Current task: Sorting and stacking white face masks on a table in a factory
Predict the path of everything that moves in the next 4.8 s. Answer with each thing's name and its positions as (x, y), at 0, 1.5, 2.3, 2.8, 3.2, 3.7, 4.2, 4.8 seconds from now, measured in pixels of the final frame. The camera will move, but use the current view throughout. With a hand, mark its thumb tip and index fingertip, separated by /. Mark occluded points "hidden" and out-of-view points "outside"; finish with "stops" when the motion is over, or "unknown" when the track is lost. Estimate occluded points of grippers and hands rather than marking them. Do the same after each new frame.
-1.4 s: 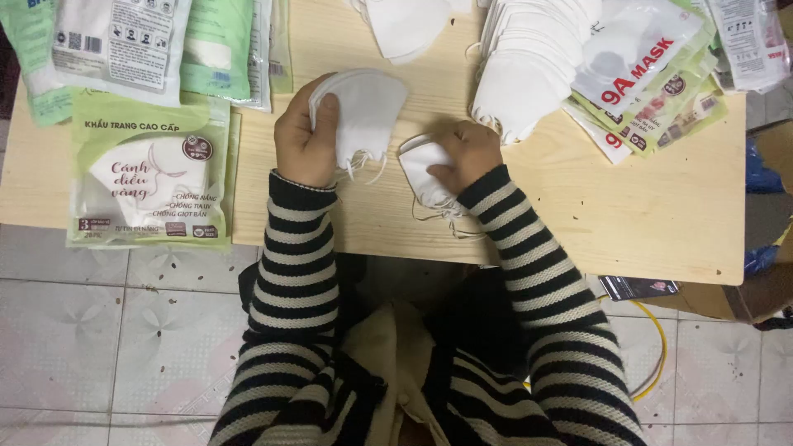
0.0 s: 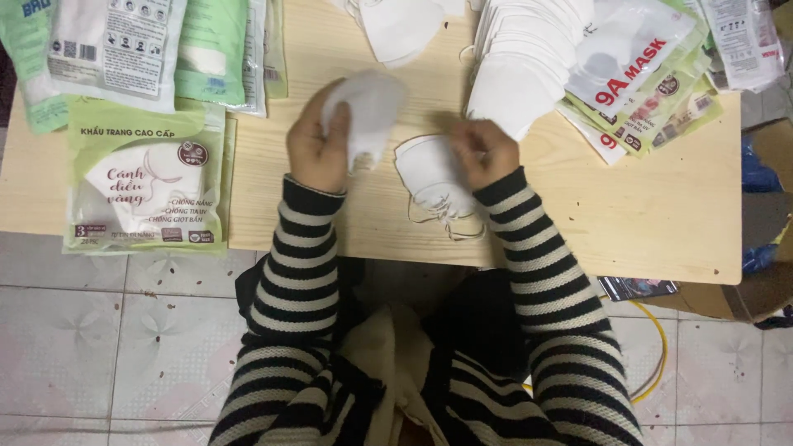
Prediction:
stack of white masks: (365, 111) (395, 145) (388, 137) (371, 125) (378, 128) (394, 151) (389, 138) (385, 140)
white folded mask: (429, 167) (432, 174) (410, 147) hidden hidden hidden hidden hidden
white folded mask: hidden hidden hidden (424, 167) (436, 174) (427, 175) (407, 148) (401, 148)
left hand: (342, 106)/(344, 82) (397, 129)/(406, 113) (384, 124)/(382, 101) (349, 109)/(350, 86) (359, 117)/(362, 93) (401, 132)/(417, 125) (376, 130)/(374, 83) (362, 125)/(372, 109)
right hand: (455, 139)/(456, 126) (436, 169)/(446, 149) (440, 143)/(444, 134) (425, 172)/(432, 125) (452, 152)/(455, 142) (432, 148)/(444, 140) (456, 129)/(459, 129) (435, 170)/(446, 125)

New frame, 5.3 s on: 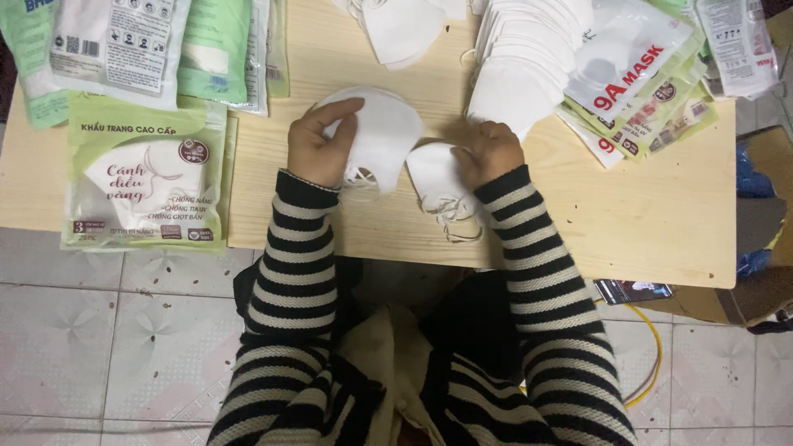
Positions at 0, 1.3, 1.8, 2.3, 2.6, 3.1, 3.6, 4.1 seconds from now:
stack of white masks: (374, 134) (397, 162) (392, 161) (393, 147) (381, 135) (363, 127) (397, 160) (399, 151)
white folded mask: (436, 171) (433, 162) (441, 166) (414, 147) hidden hidden hidden hidden
white folded mask: hidden hidden hidden hidden (432, 170) (444, 166) (435, 173) (424, 156)
left hand: (354, 120)/(361, 103) (398, 138)/(403, 154) (390, 137)/(392, 160) (380, 119)/(388, 122) (352, 106)/(365, 108) (337, 103)/(349, 104) (408, 140)/(404, 160) (404, 131)/(400, 139)
right hand: (459, 148)/(464, 143) (467, 128)/(468, 129) (472, 135)/(472, 132) (463, 131)/(464, 126) (432, 162)/(440, 136) (461, 141)/(462, 136) (455, 143)/(460, 137) (461, 130)/(460, 128)

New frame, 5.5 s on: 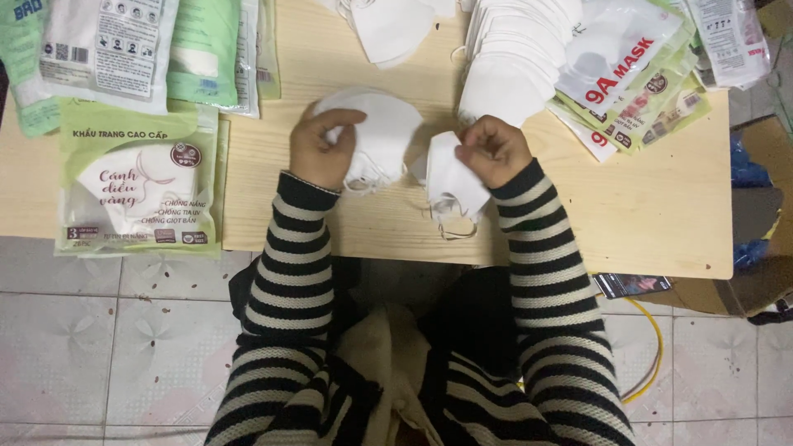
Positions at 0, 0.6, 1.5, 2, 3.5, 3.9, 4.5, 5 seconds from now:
stack of white masks: (372, 134) (405, 162) (361, 127) (392, 151) (389, 146) (374, 141) (392, 171) (390, 143)
white folded mask: (454, 173) (421, 180) hidden hidden hidden hidden hidden hidden
white folded mask: hidden hidden hidden hidden (442, 192) (459, 145) (430, 182) hidden
left hand: (349, 125)/(363, 117) (411, 149)/(413, 149) (343, 114)/(348, 111) (390, 127)/(396, 131) (359, 125)/(370, 100) (350, 131)/(366, 120) (405, 151)/(403, 163) (375, 121)/(374, 117)
right hand: (454, 149)/(464, 142) (428, 151)/(437, 134) (449, 157)/(451, 147) (432, 171)/(437, 155) (440, 177)/(442, 154) (464, 151)/(461, 167) (438, 174)/(450, 184) (413, 34)/(434, 28)

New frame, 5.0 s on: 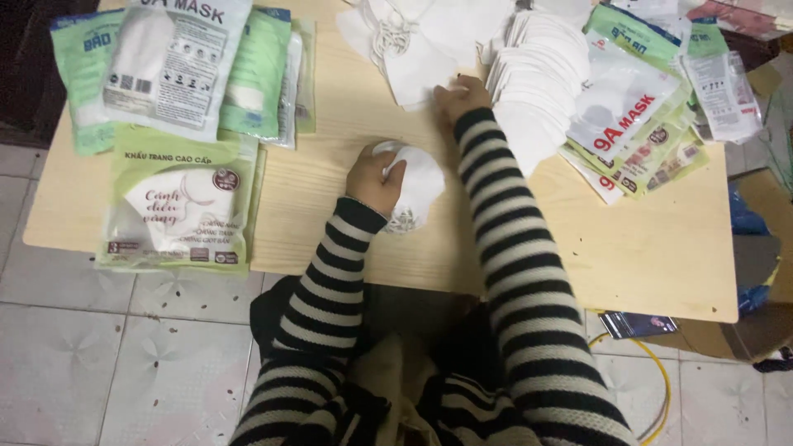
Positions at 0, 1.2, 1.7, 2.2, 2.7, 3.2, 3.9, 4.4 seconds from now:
small bunch of white masks: (419, 72) (490, 231) (483, 234) (537, 225) (569, 221) stops
white folded mask: hidden hidden hidden hidden (522, 206) (479, 208) (464, 215) (456, 191)
left hand: (401, 162)/(399, 157) (388, 162)/(386, 164) (401, 166)/(399, 168) (417, 170)/(416, 170) (422, 164)/(416, 160) (435, 176)/(443, 165) (452, 194)/(462, 189) (434, 167)/(424, 187)
right hand: (436, 86)/(454, 81) (504, 229)/(505, 214) (495, 236)/(511, 219) (539, 207)/(537, 181) (527, 218)/(533, 206) (483, 198)/(491, 187) (462, 201)/(470, 193) (532, 203)/(543, 184)

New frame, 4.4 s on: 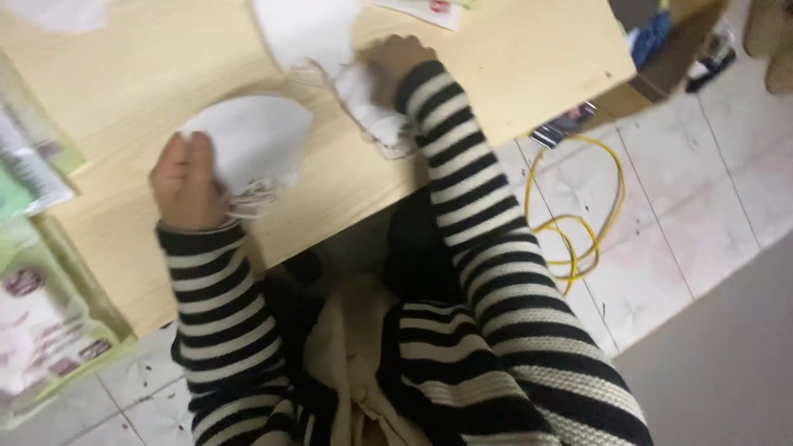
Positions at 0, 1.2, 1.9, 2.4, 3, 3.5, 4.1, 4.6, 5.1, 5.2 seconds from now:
white folded mask: (252, 142) (248, 150) (239, 158) hidden hidden hidden hidden hidden hidden hidden
white folded mask: hidden (362, 105) (313, 159) (294, 173) (246, 166) (254, 163) (252, 164) hidden hidden hidden
white folded mask: hidden hidden hidden hidden hidden hidden (380, 108) (314, 169) (292, 173) (268, 166)
left hand: (201, 134)/(208, 164) (202, 142)/(217, 140) (219, 145)/(221, 122) (234, 152)/(245, 136) (191, 152)/(200, 138) (193, 152)/(201, 139) (193, 147)/(204, 134) (225, 150)/(234, 140) (240, 155)/(245, 137) (226, 151)/(229, 131)
right hand: (371, 90)/(372, 60) (379, 96)/(369, 93) (306, 136)/(303, 111) (290, 152)/(279, 111) (378, 99)/(370, 78) (383, 97)/(387, 72) (385, 96)/(392, 89) (310, 147)/(306, 124) (285, 145)/(287, 121) (310, 113)/(306, 94)

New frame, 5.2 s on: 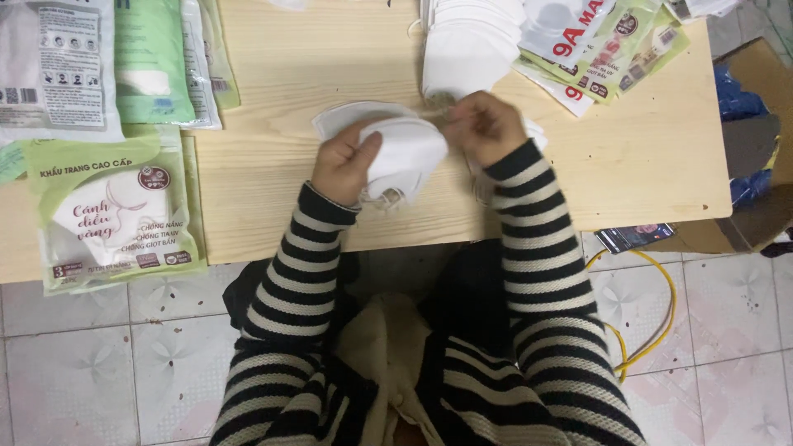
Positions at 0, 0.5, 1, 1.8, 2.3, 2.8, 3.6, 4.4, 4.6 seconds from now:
white folded mask: (403, 155) (387, 148) (391, 147) hidden hidden hidden hidden hidden hidden
white folded mask: hidden (484, 144) (486, 143) (435, 173) (416, 171) (402, 154) (402, 152) hidden hidden
white folded mask: hidden hidden hidden hidden hidden (482, 139) (489, 147) (419, 174) (418, 174)
left hand: (379, 130)/(386, 116) (354, 119)/(359, 103) (363, 123)/(368, 107) (390, 133)/(396, 118) (400, 144)/(405, 128) (377, 126)/(382, 108) (380, 126)/(383, 109) (388, 134)/(403, 130) (385, 128)/(403, 134)
right hand: (446, 127)/(450, 111) (494, 142)/(494, 123) (496, 132)/(500, 123) (439, 151)/(447, 132) (414, 147)/(421, 138) (498, 139)/(500, 122) (495, 141)/(511, 127) (416, 150)/(419, 138) (415, 150)/(419, 140)

